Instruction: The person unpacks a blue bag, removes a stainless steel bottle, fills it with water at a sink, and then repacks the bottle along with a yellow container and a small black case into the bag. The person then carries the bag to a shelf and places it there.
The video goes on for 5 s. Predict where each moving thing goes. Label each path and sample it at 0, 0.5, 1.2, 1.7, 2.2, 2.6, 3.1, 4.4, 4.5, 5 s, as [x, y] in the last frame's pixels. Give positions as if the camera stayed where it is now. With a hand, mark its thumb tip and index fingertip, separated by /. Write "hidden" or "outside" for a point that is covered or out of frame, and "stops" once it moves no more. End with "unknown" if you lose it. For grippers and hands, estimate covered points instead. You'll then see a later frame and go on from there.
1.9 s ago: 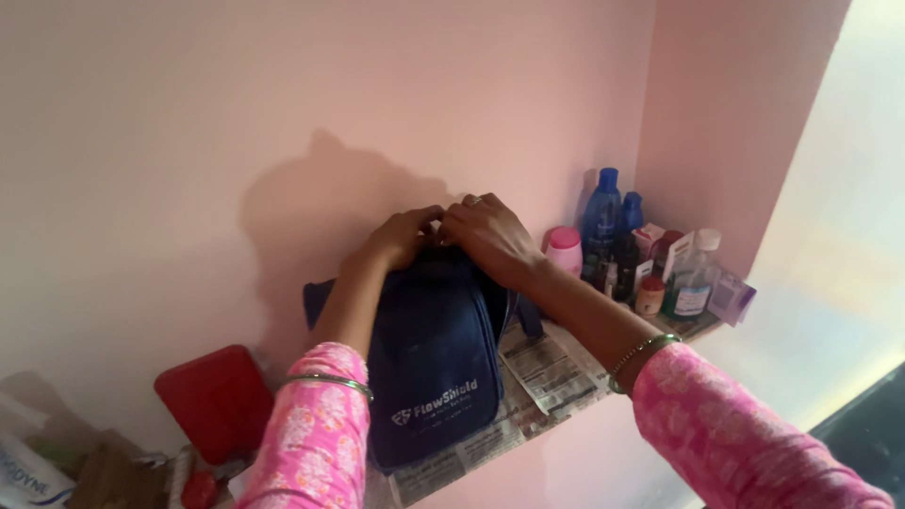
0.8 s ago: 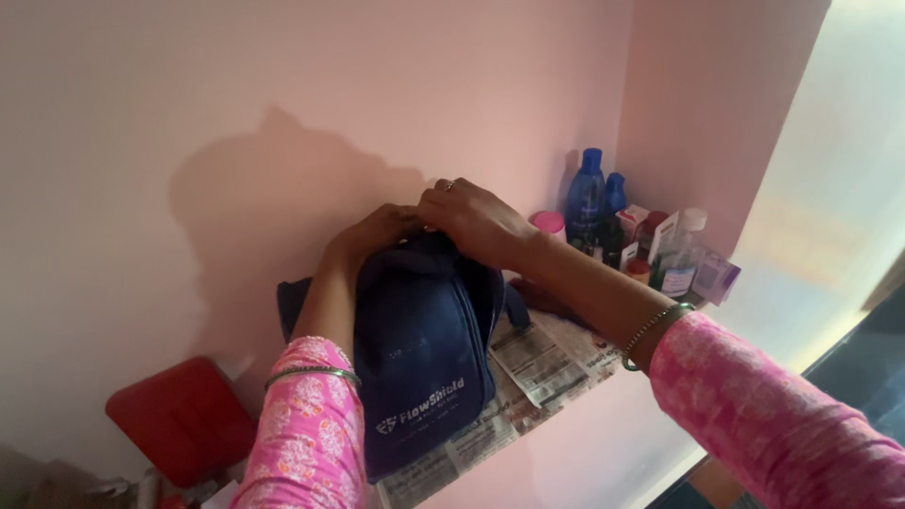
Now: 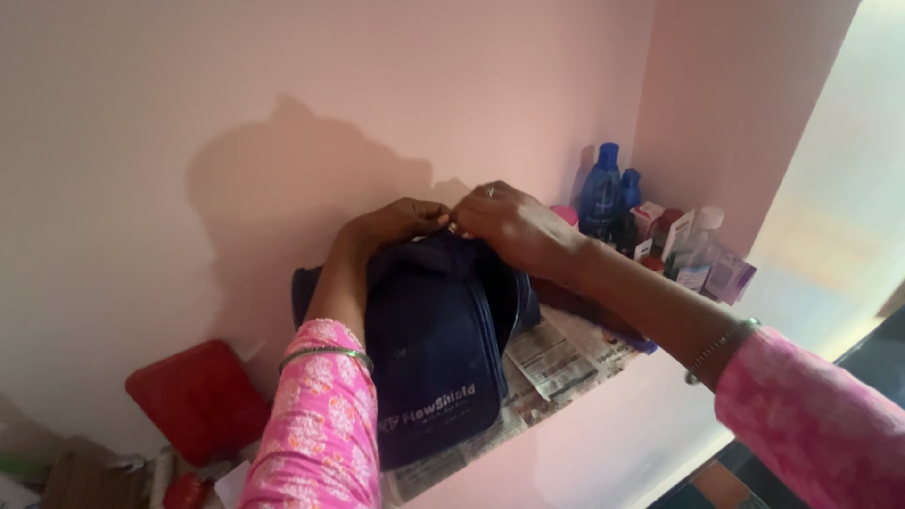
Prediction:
navy blue FlowShield bag: [421, 344] [420, 338] [417, 340] [401, 331] [396, 321] [395, 326] [399, 322] [402, 330] [402, 330] [413, 310]
left hand: [446, 225]/[454, 228] [458, 209]/[468, 211] [465, 235]/[466, 226] [497, 299]/[494, 279] [492, 274]/[486, 265] [496, 296]/[500, 290] [485, 331]/[491, 320] [469, 327]/[485, 281] [467, 326]/[480, 283] [491, 330]/[490, 308]
right hand: [476, 237]/[459, 228] [494, 270]/[495, 261] [532, 342]/[528, 341] [513, 322]/[507, 316] [519, 344]/[513, 338] [498, 363]/[505, 358] [504, 369]/[502, 372] [390, 469]/[393, 464] [379, 462]/[383, 457] [344, 438]/[349, 435]

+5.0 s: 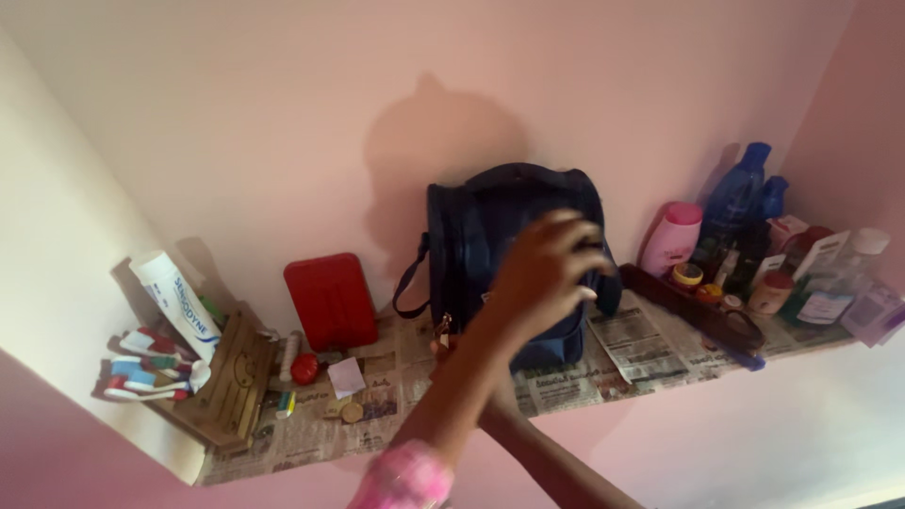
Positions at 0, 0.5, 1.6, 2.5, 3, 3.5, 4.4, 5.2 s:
navy blue FlowShield bag: [516, 266] [518, 278] [511, 283] [519, 241] [544, 189] [548, 261] outside hidden
left hand: [593, 294]/[597, 273] [461, 365]/[445, 335] [424, 278]/[418, 277] [398, 310]/[427, 334] [417, 360]/[403, 375] [306, 485]/[314, 452] unknown
right hand: [436, 359]/[439, 359] [463, 339]/[464, 347] [507, 192]/[496, 162] [541, 30]/[522, 5] outside outside unknown

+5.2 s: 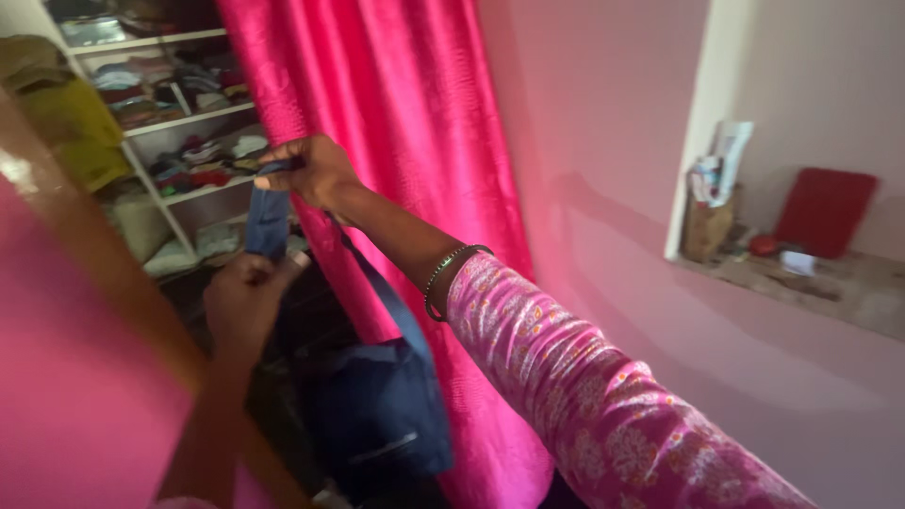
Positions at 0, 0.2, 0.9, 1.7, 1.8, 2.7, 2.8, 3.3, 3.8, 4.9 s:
navy blue FlowShield bag: [371, 413] [378, 405] [380, 314] [298, 274] [283, 277] [236, 223] [221, 209] [146, 205] [111, 204] outside
left hand: [298, 262]/[276, 274] [297, 295]/[221, 283] [337, 230]/[290, 233] [252, 195]/[257, 208] [237, 191]/[244, 204] [138, 182]/[163, 200] [174, 192]/[167, 202] [123, 173]/[115, 173] [79, 179]/[69, 178] outside
right hand: [260, 185]/[263, 166] [211, 170]/[211, 151] [177, 96]/[178, 83] [226, 149]/[243, 141] [246, 168]/[251, 177] [205, 128]/[204, 137] [193, 122]/[192, 131] [125, 152]/[122, 138] [86, 169]/[87, 167] outside

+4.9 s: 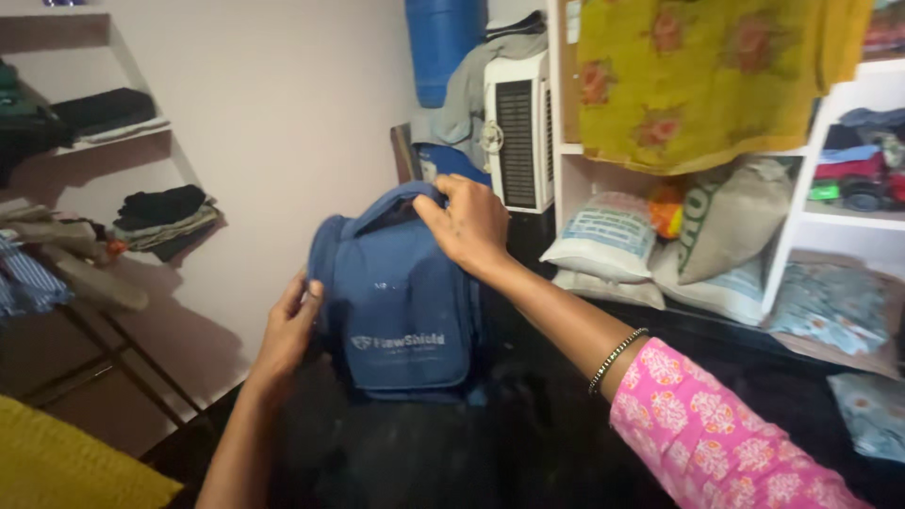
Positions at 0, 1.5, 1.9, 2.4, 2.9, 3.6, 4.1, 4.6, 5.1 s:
navy blue FlowShield bag: [399, 300] [113, 123] [74, 110] outside outside outside outside outside outside
left hand: [318, 289]/[311, 273] [37, 112]/[45, 116] outside outside outside outside outside outside outside
right hand: [419, 199]/[433, 202] [168, 164]/[180, 101] [128, 161]/[124, 91] [38, 83]/[57, 33] outside outside outside outside outside

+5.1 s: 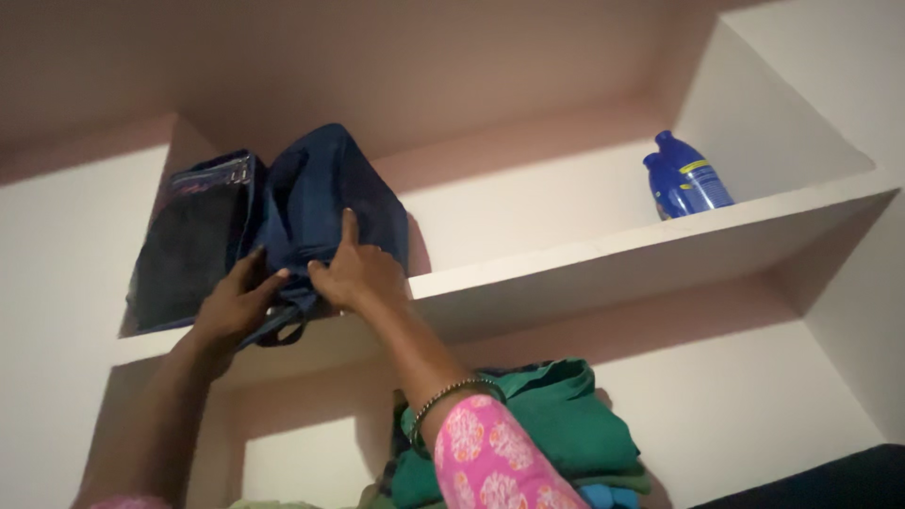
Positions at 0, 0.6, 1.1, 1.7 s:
navy blue FlowShield bag: [332, 215] [322, 214] [312, 222] [319, 208]
left hand: [285, 274]/[263, 253] [269, 281]/[258, 253] [267, 304]/[262, 264] [375, 267]/[372, 222]
right hand: [316, 269]/[356, 213] [332, 268]/[363, 212] [336, 289]/[336, 233] [434, 299]/[437, 219]

